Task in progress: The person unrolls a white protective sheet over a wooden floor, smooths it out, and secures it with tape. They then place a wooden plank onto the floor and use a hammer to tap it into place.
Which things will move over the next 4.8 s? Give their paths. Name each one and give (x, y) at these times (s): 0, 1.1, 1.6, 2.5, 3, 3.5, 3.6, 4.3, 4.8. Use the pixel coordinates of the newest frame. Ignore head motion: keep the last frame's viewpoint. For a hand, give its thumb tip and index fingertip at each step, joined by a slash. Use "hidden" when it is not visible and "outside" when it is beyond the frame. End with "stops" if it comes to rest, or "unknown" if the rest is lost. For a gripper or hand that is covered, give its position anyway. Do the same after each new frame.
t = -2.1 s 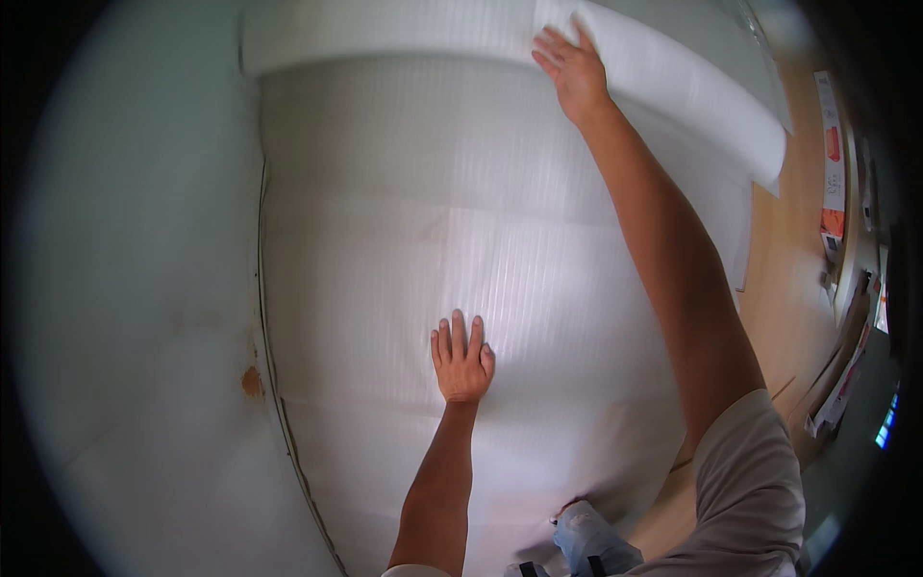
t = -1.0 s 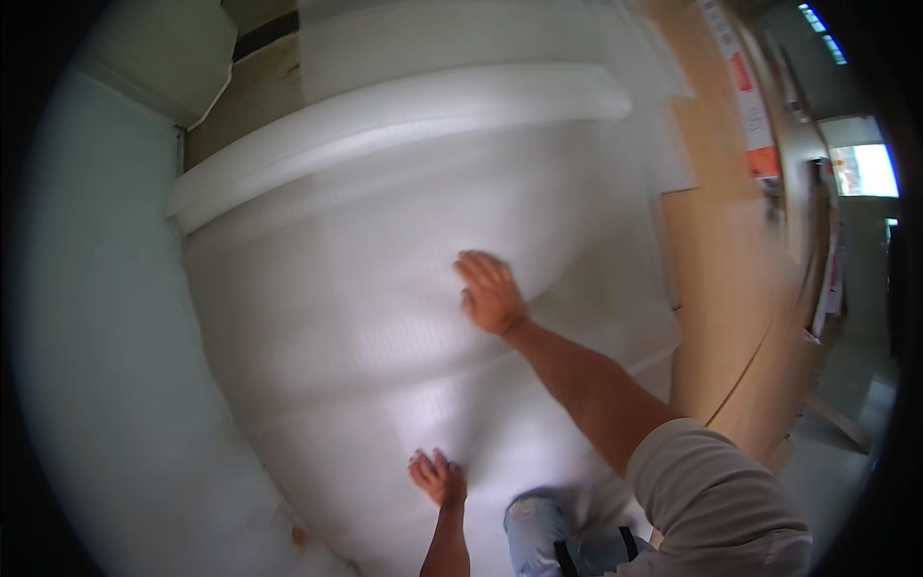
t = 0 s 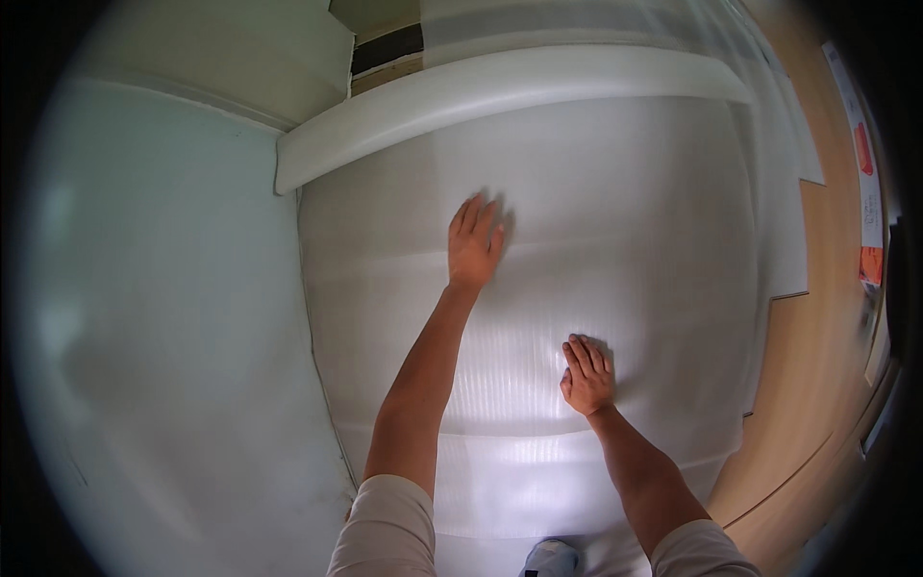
white foam underlay sheet: (519, 274) (506, 233) (512, 230) (495, 206) (501, 192) (522, 184) (522, 184) (522, 184) (496, 128)
left hand: (495, 221)/(489, 195) (491, 238)/(484, 209) (495, 241)/(480, 213) (496, 238)/(490, 212) (496, 239)/(491, 213) (496, 245)/(492, 219) (498, 244)/(495, 219) (444, 136)/(439, 138) outside
right hand: (570, 371)/(567, 346) (561, 344)/(560, 325) (448, 129)/(453, 135) (409, 67)/(401, 52) (434, 68)/(427, 71) (523, 75)/(512, 53) (538, 84)/(532, 63) (536, 99)/(531, 78) (530, 105)/(525, 85)

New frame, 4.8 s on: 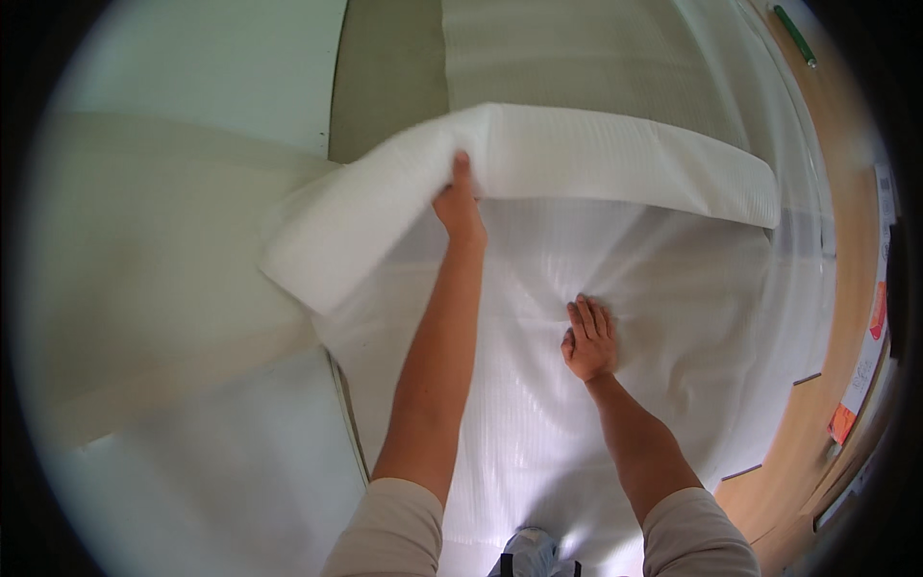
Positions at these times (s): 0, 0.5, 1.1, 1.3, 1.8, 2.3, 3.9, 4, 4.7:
white foam underlay sheet: (526, 288) (544, 277) (551, 259) (551, 259) (538, 232) (523, 170) (498, 368) stops
left hand: (453, 155)/(444, 166) (532, 138)/(523, 113) (508, 188)/(502, 162) (509, 194)/(502, 167) (515, 195)/(508, 167) (525, 211)/(520, 185) (580, 266)/(553, 256) (581, 312)/(553, 307) (707, 423)/(708, 416)
right hand: (568, 333)/(568, 306) (568, 332)/(567, 306) (570, 339)/(567, 313) (574, 318)/(568, 291) (552, 30)/(550, 6) (529, 9)/outside (542, 35)/(537, 24) (546, 42)/(540, 32) (680, 141)/(683, 140)

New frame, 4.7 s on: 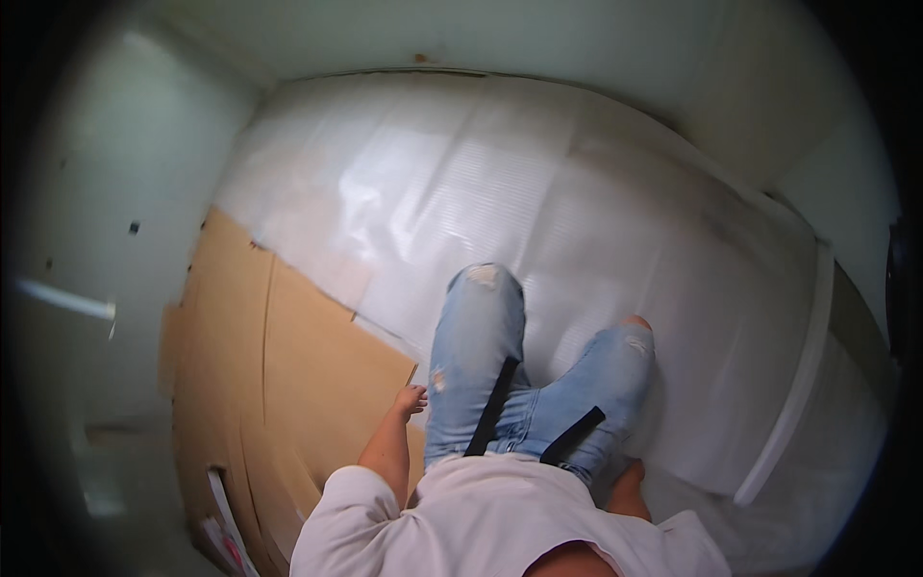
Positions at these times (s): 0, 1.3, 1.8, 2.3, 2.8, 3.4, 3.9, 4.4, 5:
white foam underlay sheet: (534, 231) (621, 213) (647, 212) (623, 105) (559, 105) (463, 134) (443, 154) (466, 166) (423, 149)
left hand: (424, 385)/(425, 388) (425, 186)/(429, 183) (458, 240)/(463, 245) (479, 228)/(475, 212) (512, 250)/(511, 230) (518, 271)/(517, 246) (379, 162)/(365, 159) (395, 112)/(388, 106) (397, 119)/(391, 111)
right hand: (635, 458)/(632, 462) (776, 373)/(772, 376) (722, 403)/(712, 402) (623, 309)/(614, 299) (589, 98)/(592, 84) (480, 110)/(481, 103) (483, 124)/(477, 110) (484, 139)/(479, 127) (447, 112)/(448, 106)

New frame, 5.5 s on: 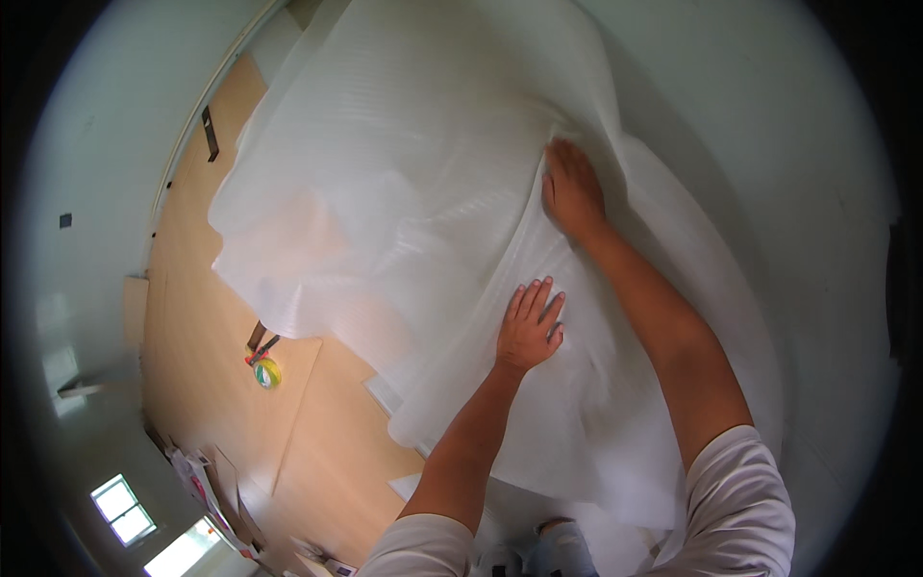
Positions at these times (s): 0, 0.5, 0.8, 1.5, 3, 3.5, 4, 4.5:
white foam underlay sheet: (490, 238) (475, 240) (483, 246) (489, 234) (477, 211) (474, 209) (569, 292) (535, 230)
left hand: (559, 324)/(564, 295) (568, 327)/(571, 299) (461, 239)/(454, 221) (461, 94)/(455, 71) (456, 103)/(442, 77) (439, 105)/(425, 77) (456, 87)/(448, 63) (391, 209)/(412, 196)
right hand: (555, 174)/(555, 146) (558, 188)/(552, 158) (565, 189)/(560, 157) (569, 198)/(566, 168) (569, 209)/(570, 182) (559, 220)/(555, 188) (555, 191)/(564, 165) (493, 407)/(509, 399)

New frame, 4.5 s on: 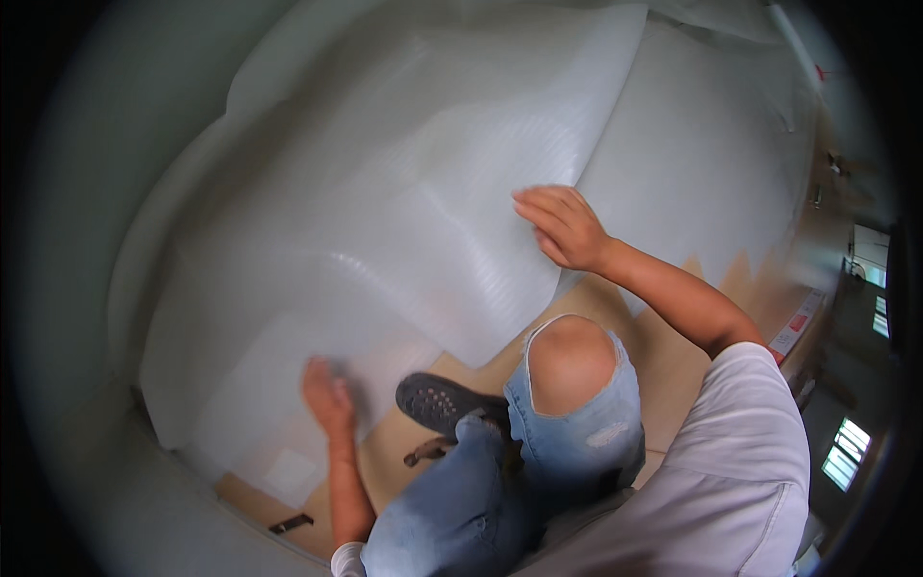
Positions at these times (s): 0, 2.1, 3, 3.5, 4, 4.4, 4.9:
white foam underlay sheet: (404, 209) (404, 209) (404, 209) (404, 209) (372, 252) (352, 291) (335, 298)
yellow-green tape roll: (537, 497) (537, 497) (537, 497) (623, 416) (595, 434) (529, 460) (506, 492)
left hand: (331, 380)/(314, 359) (261, 466)/(244, 458) (300, 466)/(282, 449) (285, 454)/(266, 437) (251, 462)/(241, 448) (258, 451)/(249, 439) (198, 401)/(184, 403)
right hand: (536, 230)/(512, 210) (667, 300)/(675, 292) (497, 520)/(484, 523) (616, 425)/(635, 409) (570, 429)/(577, 412) (522, 447)/(510, 434) (488, 431)/(491, 422)

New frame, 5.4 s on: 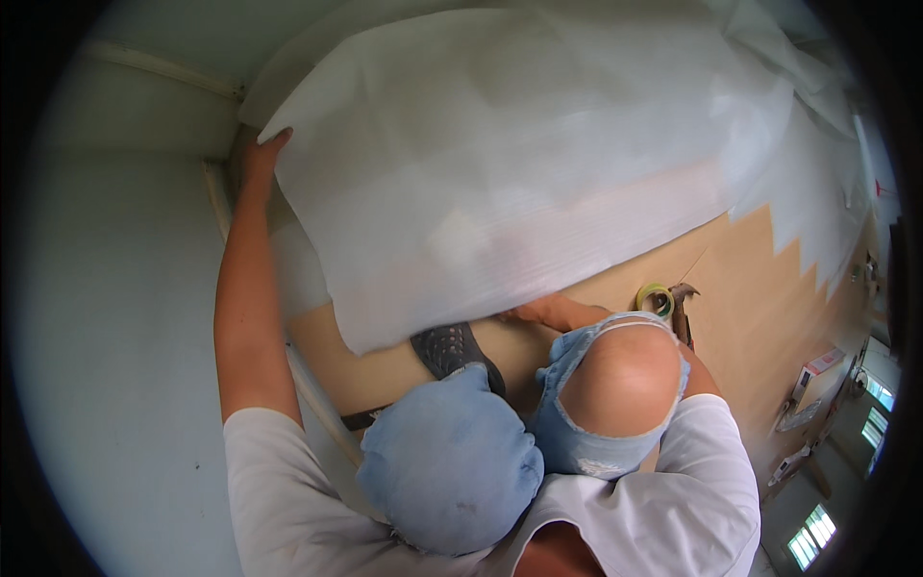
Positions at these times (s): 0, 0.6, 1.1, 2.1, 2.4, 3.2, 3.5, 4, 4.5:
white foam underlay sheet: (505, 166) (544, 130) (543, 138) (538, 109) (550, 109) (419, 115) (362, 125) (455, 142) (460, 130)
small white paper sheet: (470, 257) (586, 292) (626, 336) hidden hidden hidden hidden hidden hidden
left hand: (288, 130)/(279, 132) (268, 166)/(267, 171) (261, 165)/(260, 167) (267, 130)/(240, 136) (318, 69)/(280, 60) unknown
right hand: (494, 307)/(488, 271) (589, 290)/(595, 255) (641, 389)/(657, 378) (562, 209)/(546, 177) (588, 217)/(577, 181) (492, 92)/(475, 61) (510, 104)/(496, 77) (545, 133)/(537, 105) (528, 117)/(523, 89)

